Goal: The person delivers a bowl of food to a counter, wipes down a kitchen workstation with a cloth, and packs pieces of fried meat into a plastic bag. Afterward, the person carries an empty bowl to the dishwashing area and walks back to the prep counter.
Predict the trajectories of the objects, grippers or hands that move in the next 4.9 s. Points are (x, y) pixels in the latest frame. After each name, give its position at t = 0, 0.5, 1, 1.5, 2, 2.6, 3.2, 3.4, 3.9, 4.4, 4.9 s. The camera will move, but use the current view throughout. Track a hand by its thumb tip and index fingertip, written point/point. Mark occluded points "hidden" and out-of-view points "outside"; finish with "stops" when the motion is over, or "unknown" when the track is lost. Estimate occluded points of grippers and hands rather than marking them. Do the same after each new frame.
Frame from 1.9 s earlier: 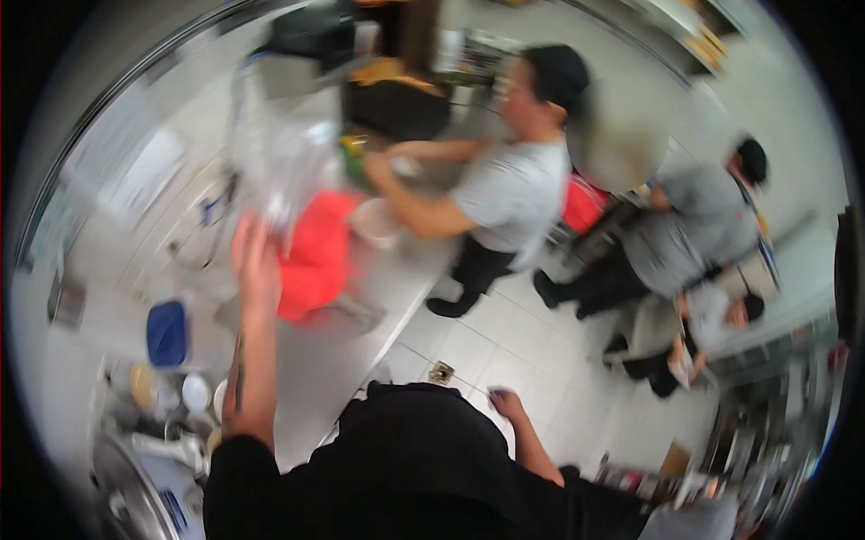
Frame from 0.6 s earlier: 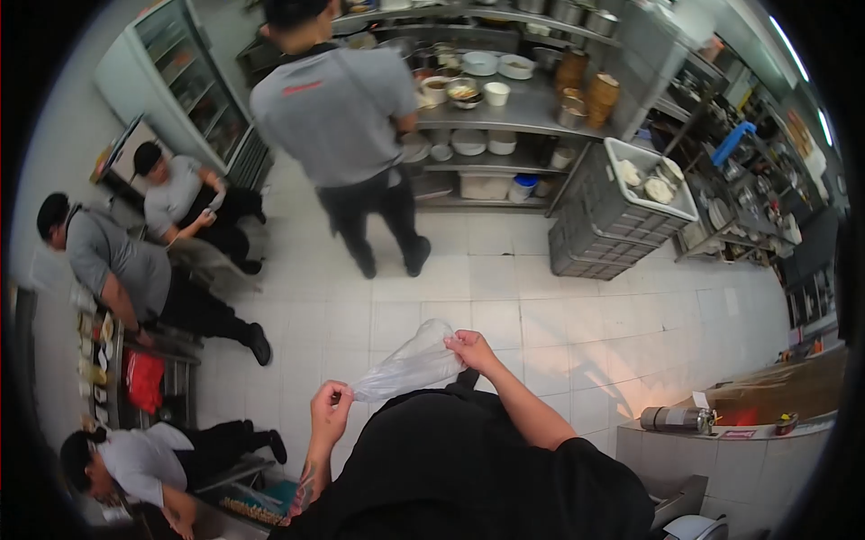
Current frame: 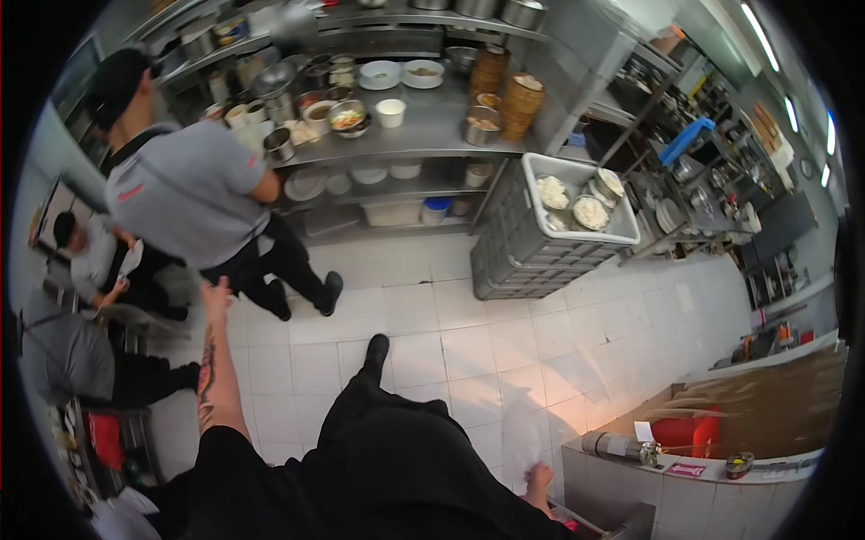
clear plastic bag: (523, 435) (557, 423) (591, 410) (695, 302) (724, 300) (739, 263) (741, 258) (741, 259) (728, 243) stops
left hand: (222, 273)/(206, 274) (336, 349)/(332, 331) (588, 298)/(592, 296) (691, 300)/(688, 300) (724, 290)/(725, 294) (738, 253)/(737, 257) (738, 252)/(737, 254) (740, 250)/(740, 251) (731, 238)/(731, 241) stops
right hand: (540, 458)/(535, 462) (523, 463)/(521, 464) (614, 413)/(611, 411) (697, 299)/(695, 297) (728, 317)/(725, 316) (744, 272)/(745, 272) (747, 266)/(746, 265) (743, 269)/(742, 268) (728, 242)/(727, 241) (722, 221)/(719, 219) (719, 216)/(717, 215)

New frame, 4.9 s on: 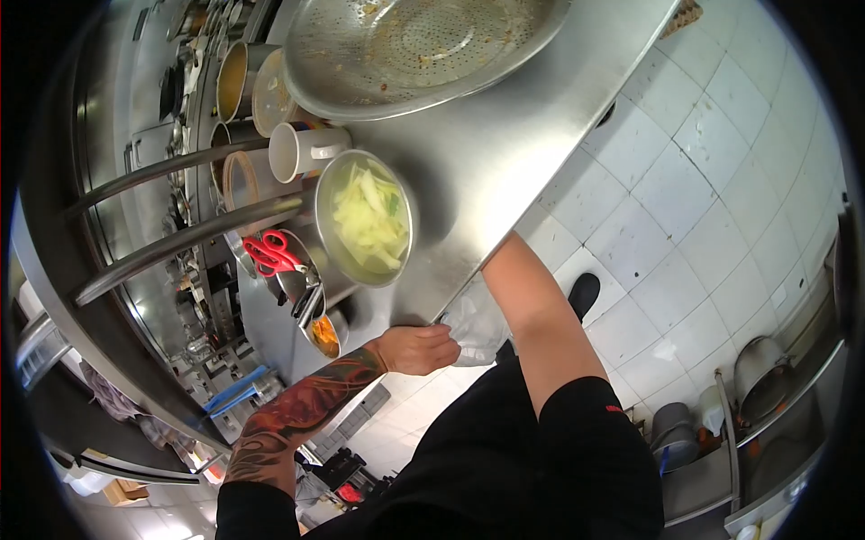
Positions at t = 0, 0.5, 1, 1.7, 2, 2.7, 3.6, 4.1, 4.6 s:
right hand: (418, 169)/(415, 163) (432, 146)/(428, 140) (541, 167)/(539, 162) unknown

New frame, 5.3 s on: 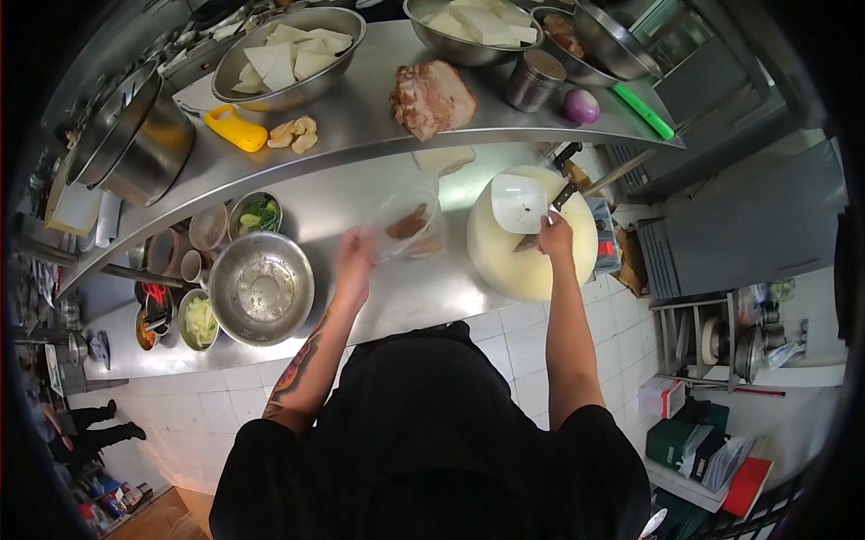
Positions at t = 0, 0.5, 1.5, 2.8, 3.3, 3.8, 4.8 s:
clear plastic bag: (407, 225) (409, 226) (418, 230) (400, 236) (397, 243) (384, 241) (377, 250)
fried meat pieces: (409, 227) (416, 234) (414, 247) (395, 274) (400, 275) (380, 249) (370, 247)
left hand: (371, 229)/(374, 229) (355, 224)/(356, 219) (400, 248)/(393, 227) (384, 269)/(389, 258) (383, 272)/(383, 266) (370, 257)/(361, 236) (347, 230)/(349, 224)
right hand: (543, 216)/(543, 210) (457, 199)/(450, 197) (430, 219)/(430, 210) (396, 237)/(397, 234) (404, 239)/(413, 237) (390, 234)/(394, 232) (396, 276)/(391, 269)

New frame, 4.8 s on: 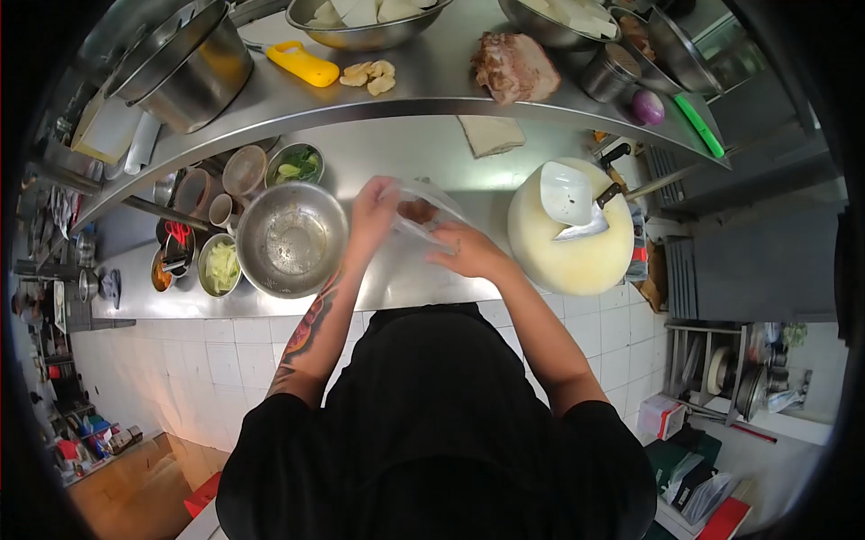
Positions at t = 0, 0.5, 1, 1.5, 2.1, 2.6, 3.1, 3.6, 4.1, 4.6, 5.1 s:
clear plastic bag: (423, 215) (413, 213) (419, 208) (427, 204) (419, 202) (425, 197) (413, 201) (425, 198) (446, 214) (429, 222) (439, 204)
fried meat pieces: (416, 211) (405, 208) (406, 207) (415, 203) (406, 201) (411, 198) (410, 199) (417, 217) (434, 238) (434, 270) (454, 205)
left hand: (395, 190)/(398, 185) (384, 194)/(385, 181) (387, 192)/(388, 180) (391, 188)/(392, 176) (387, 192)/(386, 180) (391, 186)/(392, 176) (388, 189)/(384, 173) (427, 186)/(423, 181) (466, 207)/(469, 198) (443, 267)/(427, 205) (447, 226)/(422, 187)
right hand: (438, 244)/(434, 236) (429, 211)/(419, 199) (414, 196)/(409, 185) (429, 186)/(429, 185) (422, 202)/(421, 192) (418, 179)/(421, 172) (431, 188)/(431, 178) (447, 177)/(448, 169) (430, 228)/(432, 192) (424, 203)/(423, 197) (406, 196)/(405, 190)

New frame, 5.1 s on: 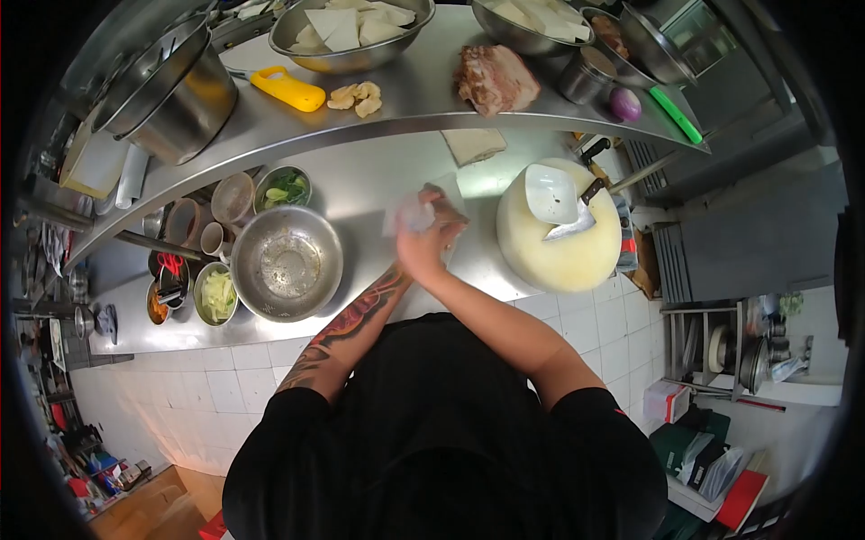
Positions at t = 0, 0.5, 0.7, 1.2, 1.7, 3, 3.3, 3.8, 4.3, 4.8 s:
clear plastic bag: (428, 216) (418, 233) (411, 235) (412, 234) (431, 236) (447, 225) (436, 244) (434, 255) (432, 261) (433, 267)
fried meat pieces: (443, 216) (417, 267) (420, 265) (421, 257) (424, 259) (450, 230) (438, 255) (431, 260) (431, 269) (433, 279)
left hand: (438, 237)/(410, 200) (422, 237)/(406, 203) (423, 233)/(410, 206) (423, 229)/(413, 219) (417, 240)/(412, 220) (441, 205)/(443, 202) (430, 243)/(426, 241) (438, 287)/(446, 255) (445, 257)/(447, 243) (440, 246)/(443, 238)
right hand: (397, 211)/(395, 206) (412, 206)/(406, 208) (418, 255)/(425, 210) (416, 269)/(420, 231) (416, 265)/(419, 242) (431, 232)/(426, 244) (445, 240)/(446, 254) (447, 246)/(451, 240) (445, 248)/(443, 242) (435, 257)/(436, 241)

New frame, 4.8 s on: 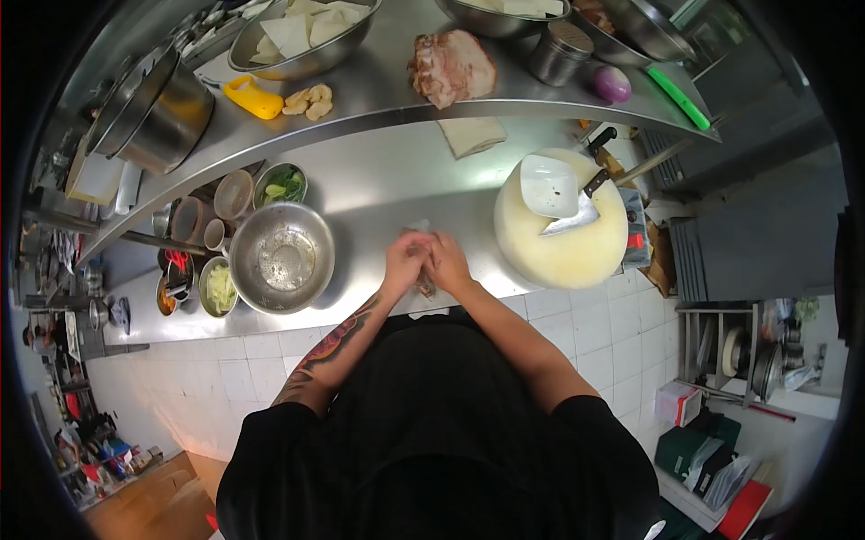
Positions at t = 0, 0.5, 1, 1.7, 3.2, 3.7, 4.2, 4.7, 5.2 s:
clear plastic bag: (423, 262) (425, 247) (379, 308) (303, 337) hidden hidden hidden hidden hidden
white square bowl: (549, 186) (549, 186) (549, 186) (549, 186) (549, 186) (549, 186) (526, 185) (224, 427) (186, 468)
fried meat pieces: (423, 274) (426, 252) (378, 315) (304, 339) hidden hidden hidden hidden hidden
left hand: (429, 241)/(433, 233) (432, 252)/(434, 240) (378, 311)/(370, 295) (306, 341)/(301, 335) (300, 332)/(288, 328) (425, 475)/(423, 476) (328, 423)/(324, 414) (212, 448)/(206, 429) (202, 481)/(203, 475)
right hand: (426, 251)/(427, 235) (422, 245)/(419, 217) (382, 305)/(377, 284) (369, 319)/(351, 292) (365, 319)/(355, 286) (588, 185)/(597, 184) (551, 202)/(553, 186) (237, 393)/(232, 384) (170, 449)/(169, 448)

